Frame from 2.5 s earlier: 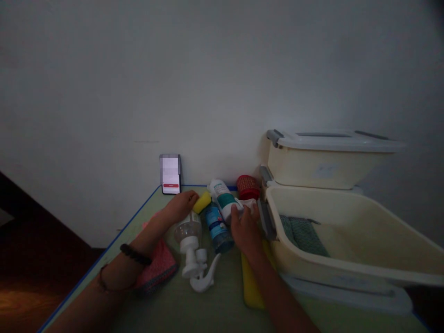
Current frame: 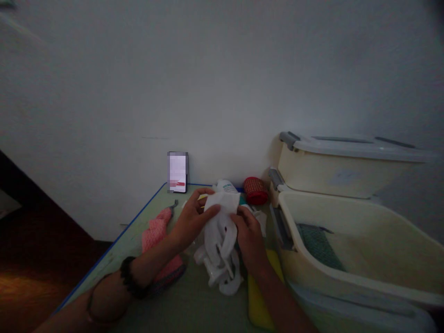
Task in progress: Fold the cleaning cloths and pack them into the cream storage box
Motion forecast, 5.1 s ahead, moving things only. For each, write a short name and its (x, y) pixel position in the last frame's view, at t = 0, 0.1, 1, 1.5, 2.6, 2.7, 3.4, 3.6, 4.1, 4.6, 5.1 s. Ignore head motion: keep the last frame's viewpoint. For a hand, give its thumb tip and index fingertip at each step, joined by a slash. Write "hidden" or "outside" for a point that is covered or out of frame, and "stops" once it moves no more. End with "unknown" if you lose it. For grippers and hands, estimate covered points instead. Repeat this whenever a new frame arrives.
white cloth glove: (221, 225) (219, 222) (225, 223) (231, 227) (224, 229) (224, 229) (227, 230) (226, 228) (221, 210) (239, 202) (281, 217)
left hand: (222, 207)/(213, 196) (220, 204)/(209, 193) (219, 203)/(213, 187) (220, 209)/(219, 193) (218, 200)/(217, 197) (217, 200)/(216, 197) (220, 204)/(212, 199) (218, 201)/(211, 200) (216, 189)/(212, 184) (234, 183)/(234, 180) (225, 169)/(217, 179)
right hand: (232, 214)/(228, 210) (225, 218)/(221, 210) (230, 212)/(224, 204) (241, 205)/(228, 209) (229, 217)/(225, 212) (228, 217)/(225, 212) (233, 211)/(225, 208) (226, 212)/(221, 209) (233, 200)/(247, 165) (250, 194)/(247, 196) (311, 180)/(311, 202)

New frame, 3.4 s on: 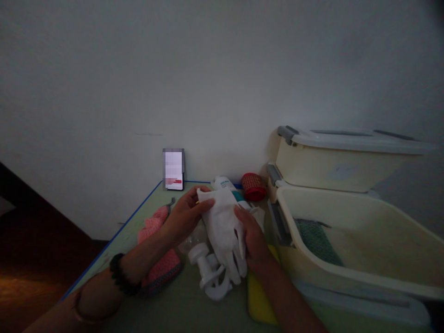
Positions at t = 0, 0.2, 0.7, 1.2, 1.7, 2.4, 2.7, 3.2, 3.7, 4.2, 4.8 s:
white cloth glove: (224, 228) (223, 226) (218, 208) (235, 200) (276, 216) (256, 226) (251, 220) (237, 234) (241, 204) (246, 201) (253, 215)
left hand: (216, 201)/(209, 196) (214, 199)/(207, 197) (211, 186)/(207, 181) (229, 179)/(229, 175) (218, 163)/(210, 175) (235, 220)/(234, 213) (227, 214)/(223, 216) (215, 204)/(210, 213) (231, 183)/(223, 183) (234, 185)/(236, 142) (241, 186)/(234, 173)
right hand: (230, 208)/(222, 206) (222, 209)/(218, 206) (229, 197)/(244, 160) (246, 190)/(244, 192) (312, 172)/(311, 197) (292, 210)/(299, 226) (284, 194)/(284, 198) (281, 188)/(286, 209) (271, 187)/(288, 202) (264, 184)/(266, 165) (261, 184)/(271, 181)

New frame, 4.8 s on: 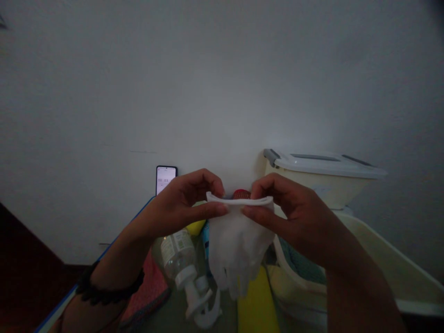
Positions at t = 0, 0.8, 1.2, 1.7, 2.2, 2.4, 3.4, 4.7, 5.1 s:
white cloth glove: (237, 239) (233, 220) (236, 223) (236, 224) (236, 230) (234, 239) (223, 229) (230, 204) (224, 227)
left hand: (227, 211)/(222, 199) (231, 201)/(228, 193) (234, 201)/(229, 194) (230, 200)/(229, 191) (233, 205)/(227, 190) (234, 207)/(225, 190) (237, 224)/(229, 192) (243, 218)/(239, 196) (231, 199)/(232, 193)
right hand: (244, 210)/(253, 206) (237, 197)/(240, 195) (237, 195)/(243, 195) (235, 204)/(233, 193) (241, 199)/(242, 198) (244, 198)/(245, 183) (234, 195)/(249, 187) (240, 188)/(241, 168) (240, 196)/(239, 189)

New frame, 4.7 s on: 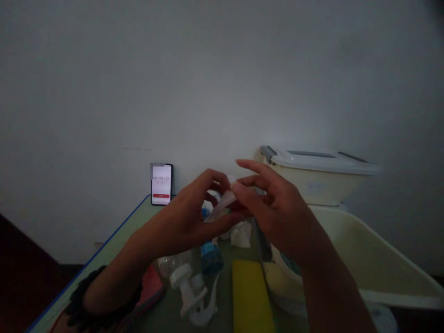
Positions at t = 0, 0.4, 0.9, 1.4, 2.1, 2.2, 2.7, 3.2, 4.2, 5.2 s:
white cloth glove: (225, 202) (219, 225) (244, 212) (240, 208) (230, 207) (233, 214) (242, 223) (253, 208) (246, 212) (226, 199)
left hand: (238, 216)/(234, 193) (226, 196)/(228, 190) (232, 220)/(228, 202) (241, 230)/(243, 224) (237, 217)/(241, 213) (240, 227)/(244, 217) (241, 247)/(237, 247) (239, 280)/(252, 238) (233, 234)/(228, 247) (223, 191)/(235, 188)
right hand: (235, 185)/(236, 164) (235, 193)/(234, 186) (265, 166)/(269, 158) (249, 174)/(253, 157) (242, 199)/(242, 197) (243, 199)/(247, 205) (244, 184)/(243, 190) (262, 169)/(260, 172) (254, 175)/(252, 178) (239, 213)/(223, 210)

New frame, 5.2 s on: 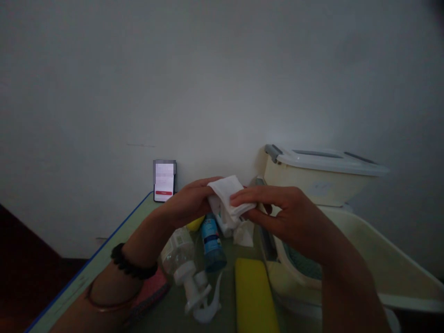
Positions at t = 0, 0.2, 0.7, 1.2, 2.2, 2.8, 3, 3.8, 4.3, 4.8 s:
white cloth glove: (231, 197) (228, 193) (223, 193) (223, 203) (229, 208) (230, 210) (230, 211) (229, 213) (233, 206) (236, 196)
left hand: (228, 189)/(240, 187) (223, 178)/(240, 178) (217, 171)/(238, 172) (228, 179)/(226, 177) (235, 199)/(237, 206) (232, 191)/(240, 193) (228, 193)/(238, 191) (237, 213)/(241, 197) (238, 219)/(239, 215) (236, 224)/(236, 229)
right hand: (245, 211)/(229, 208) (242, 214)/(225, 204) (242, 210)/(228, 201) (238, 186)/(235, 195) (239, 193)/(247, 181) (239, 200)/(242, 181) (239, 199)/(242, 180) (237, 195)/(244, 193) (236, 195)/(234, 180) (244, 181)/(240, 176)

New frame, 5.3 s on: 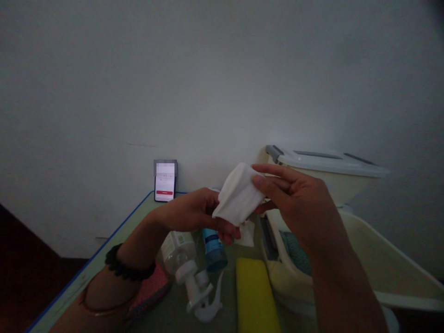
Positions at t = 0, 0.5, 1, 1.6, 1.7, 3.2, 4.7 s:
white cloth glove: (239, 194) (245, 192) (250, 201) (250, 198) (247, 199) (238, 208) (236, 190)
left hand: (236, 237)/(240, 237) (242, 227)/(240, 234) (239, 214)/(239, 215) (233, 206)/(236, 204) (231, 204)/(233, 204) (238, 225)/(248, 194) (237, 188)/(238, 192)
right hand: (252, 177)/(249, 170) (259, 175)/(254, 171) (260, 189)/(250, 187) (259, 187)/(257, 191) (257, 187)/(255, 189) (241, 197)/(235, 201) (235, 192)/(231, 186)

